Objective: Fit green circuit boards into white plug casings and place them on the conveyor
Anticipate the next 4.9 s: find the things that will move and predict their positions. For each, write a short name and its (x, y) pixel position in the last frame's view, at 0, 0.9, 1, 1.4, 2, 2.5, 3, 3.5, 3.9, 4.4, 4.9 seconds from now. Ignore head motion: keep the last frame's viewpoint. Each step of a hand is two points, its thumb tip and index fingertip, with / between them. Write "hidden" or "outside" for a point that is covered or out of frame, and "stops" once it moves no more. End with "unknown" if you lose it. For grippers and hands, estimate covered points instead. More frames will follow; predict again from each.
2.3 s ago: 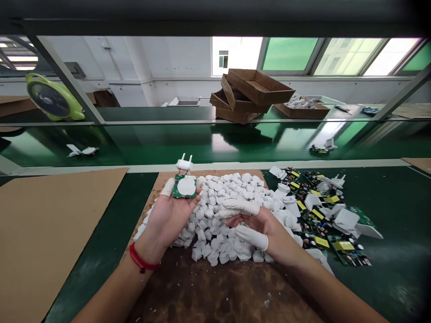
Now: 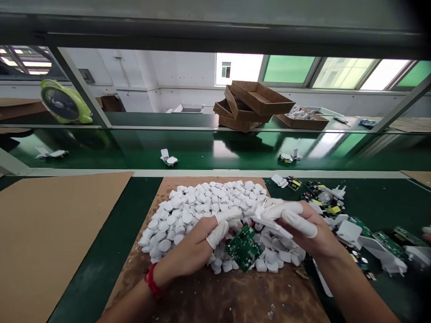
green circuit board with white plug: (245, 244) (217, 206) (217, 206) (220, 208) (220, 211) (221, 215) (226, 228) (229, 230) (231, 236) (235, 257) (244, 271)
small white pad: hidden hidden hidden hidden hidden hidden hidden hidden (244, 234) (251, 257) (259, 278)
left hand: (230, 225)/(233, 243) (213, 199)/(221, 203) (213, 199)/(221, 202) (215, 201)/(223, 205) (214, 205)/(222, 206) (221, 213)/(225, 208) (244, 251)/(235, 241) (245, 251)/(244, 238) (252, 268)/(248, 221) (251, 309)/(257, 229) outside/(273, 261)
right hand: (283, 214)/(268, 223) (250, 263)/(238, 246) (249, 262)/(238, 247) (244, 251)/(234, 251) (243, 249)/(240, 251) (245, 239)/(246, 246) (245, 234)/(238, 230) (246, 234)/(242, 234) (243, 232)/(237, 210) (256, 271)/(226, 215) (278, 322)/(217, 223)

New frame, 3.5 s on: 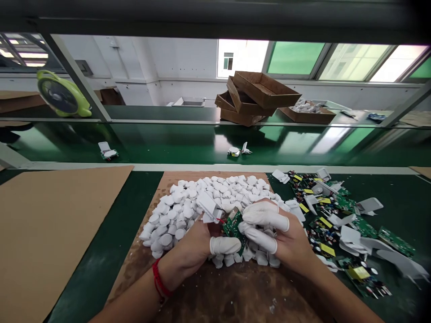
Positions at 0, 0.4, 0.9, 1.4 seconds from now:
green circuit board with white plug: (230, 225) (233, 232) (238, 254) (247, 268)
small white pad: hidden (246, 230) (254, 254) (263, 275)
left hand: (247, 247)/(246, 233) (255, 265)/(251, 217) (254, 306)/(260, 225) outside/(277, 258)
right hand: (248, 230)/(244, 230) (245, 228)/(239, 205) (259, 269)/(228, 210) (282, 322)/(218, 219)

